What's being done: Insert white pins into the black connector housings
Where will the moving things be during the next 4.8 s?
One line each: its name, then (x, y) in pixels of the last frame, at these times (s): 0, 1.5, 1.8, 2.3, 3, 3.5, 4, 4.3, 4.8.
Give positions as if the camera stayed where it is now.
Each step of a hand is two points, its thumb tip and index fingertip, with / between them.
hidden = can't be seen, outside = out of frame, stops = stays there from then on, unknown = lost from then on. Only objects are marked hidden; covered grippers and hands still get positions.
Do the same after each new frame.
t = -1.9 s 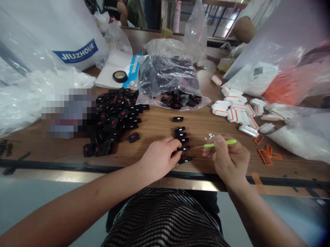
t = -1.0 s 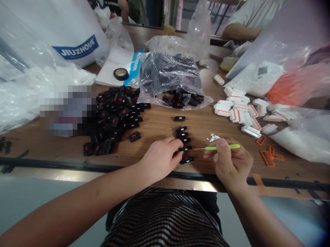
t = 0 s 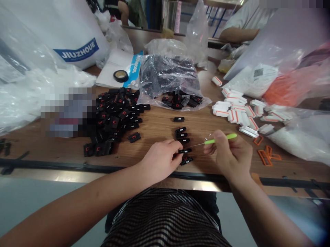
green-handled needle tool: (213, 141) (208, 139) (210, 141) (206, 143) (211, 141) (207, 142) (210, 140) (223, 136) (221, 130)
black connector housing: (184, 141) (183, 142) (184, 141) (184, 141) (184, 142) (184, 142) (184, 144) (186, 149) (187, 147)
left hand: (180, 155)/(181, 155) (180, 146)/(181, 143) (180, 146)/(181, 143) (181, 145)/(182, 143) (180, 146)/(181, 144) (180, 146)/(182, 144) (183, 147)/(185, 142) (183, 151)/(184, 149) (179, 140)/(180, 137)
right hand: (217, 131)/(208, 142) (211, 131)/(203, 140) (213, 134)/(204, 141) (205, 139)/(201, 145) (214, 133)/(205, 142) (207, 137)/(202, 143) (213, 132)/(205, 140) (231, 126)/(220, 140) (228, 120)/(216, 130)

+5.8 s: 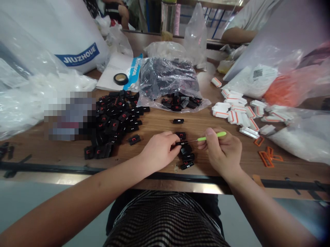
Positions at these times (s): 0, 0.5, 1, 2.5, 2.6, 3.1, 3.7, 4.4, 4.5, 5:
green-handled needle tool: (205, 139) (210, 137) (207, 138) (214, 136) (210, 135) (216, 130) (206, 132) (203, 133) (202, 134) (206, 133)
left hand: (179, 147)/(179, 147) (179, 147)/(179, 147) (179, 147)/(179, 147) (179, 132)/(184, 133) (178, 136)/(183, 133) (176, 136)/(179, 133) stops
right hand: (207, 130)/(200, 140) (213, 129)/(206, 139) (210, 129)/(203, 139) (215, 125)/(207, 135) (213, 125)/(207, 134) (222, 122)/(212, 131) (209, 125)/(201, 132) (203, 126)/(199, 134) (201, 127)/(197, 135) (210, 125)/(202, 133)

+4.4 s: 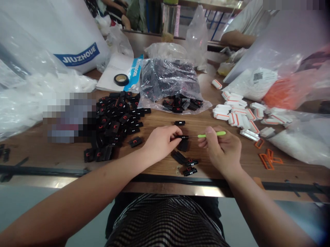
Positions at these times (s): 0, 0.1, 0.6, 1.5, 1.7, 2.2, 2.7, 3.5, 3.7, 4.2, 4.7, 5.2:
green-handled needle tool: (205, 136) (204, 136) (208, 136) (221, 123) (217, 119) (204, 120) (203, 121) (200, 122) (206, 121) (203, 122) stops
left hand: (179, 140)/(182, 138) (179, 140)/(182, 138) (178, 140)/(182, 137) (181, 143)/(183, 140) (178, 128)/(180, 124) stops
right hand: (206, 129)/(201, 137) (204, 130)/(199, 138) (212, 128)/(204, 136) (227, 111)/(216, 122) (223, 107)/(214, 117) (207, 111)/(200, 119) (206, 111)/(198, 119) (201, 115)/(196, 123) (211, 112)/(203, 121) (208, 113)/(200, 121) (201, 119)/(196, 126) (205, 115)/(198, 123)

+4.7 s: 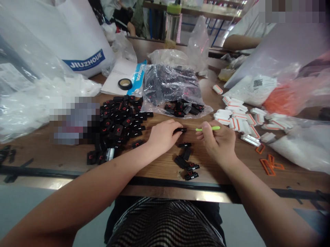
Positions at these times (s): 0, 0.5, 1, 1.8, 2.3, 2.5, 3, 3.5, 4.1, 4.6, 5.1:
green-handled needle tool: (202, 130) (204, 129) (207, 128) (204, 129) (202, 128) (206, 129) (203, 129) (227, 122) stops
left hand: (180, 132)/(183, 129) (181, 132)/(183, 129) (180, 132)/(183, 129) (180, 132)/(183, 129) (180, 132)/(183, 129) (180, 132)/(183, 129) (180, 133)/(183, 129) (194, 144)/(188, 137) (163, 136)/(167, 134) (100, 135)/(103, 131) unknown
right hand: (203, 124)/(198, 130) (207, 121)/(200, 128) (211, 120)/(203, 128) (208, 120)/(201, 128) (204, 121)/(198, 128) (210, 121)/(202, 128) (206, 122)/(199, 129) (241, 114)/(226, 121) (240, 114)/(228, 120) (234, 116)/(225, 122) (232, 117)/(223, 127)

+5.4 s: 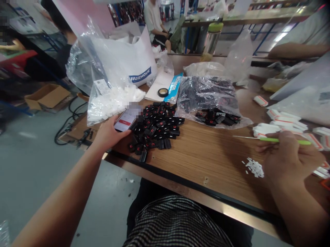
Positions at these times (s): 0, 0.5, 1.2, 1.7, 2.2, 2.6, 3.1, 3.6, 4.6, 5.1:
green-handled needle tool: (272, 140) (272, 141) (271, 140) (273, 140) (271, 139) (269, 138) (268, 139) (269, 139) (293, 134) (316, 169)
smartphone: (128, 119) (127, 116) (126, 114) (156, 85) (165, 84) (166, 85) (166, 87) stops
left hand: (129, 130)/(118, 116) (127, 129)/(117, 114) (128, 126)/(116, 112) (156, 98)/(144, 84) (167, 91)/(155, 83) (169, 96)/(155, 82) (170, 99)/(156, 86) (169, 90)/(161, 88) (160, 159)/(166, 147) (168, 150)/(172, 143)
right hand: (280, 133)/(266, 140) (282, 134)/(265, 140) (279, 133)/(264, 140) (282, 132)/(264, 139) (282, 130)/(264, 136) (279, 130)/(263, 135) (278, 130)/(263, 136) (279, 131)/(263, 136) (306, 125)/(287, 131) (299, 164)/(296, 160)

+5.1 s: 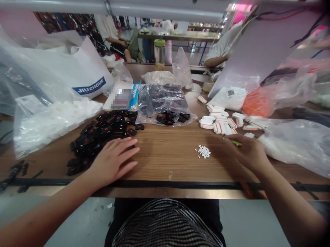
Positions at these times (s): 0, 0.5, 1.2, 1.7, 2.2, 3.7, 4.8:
green-handled needle tool: (233, 141) (231, 145) hidden hidden (226, 143) stops
black connector housing: hidden hidden (170, 144) (179, 157) stops
left hand: (131, 158)/(135, 149) (165, 118)/(173, 115) (170, 146)/(172, 142) (180, 159)/(183, 156) (180, 160)/(182, 158) stops
right hand: (225, 140)/(225, 138) (226, 141)/(228, 143) (218, 147)/(216, 148) (214, 152)/(211, 154) (213, 154)/(211, 156) (216, 152)/(214, 154) (184, 157)/(183, 159)

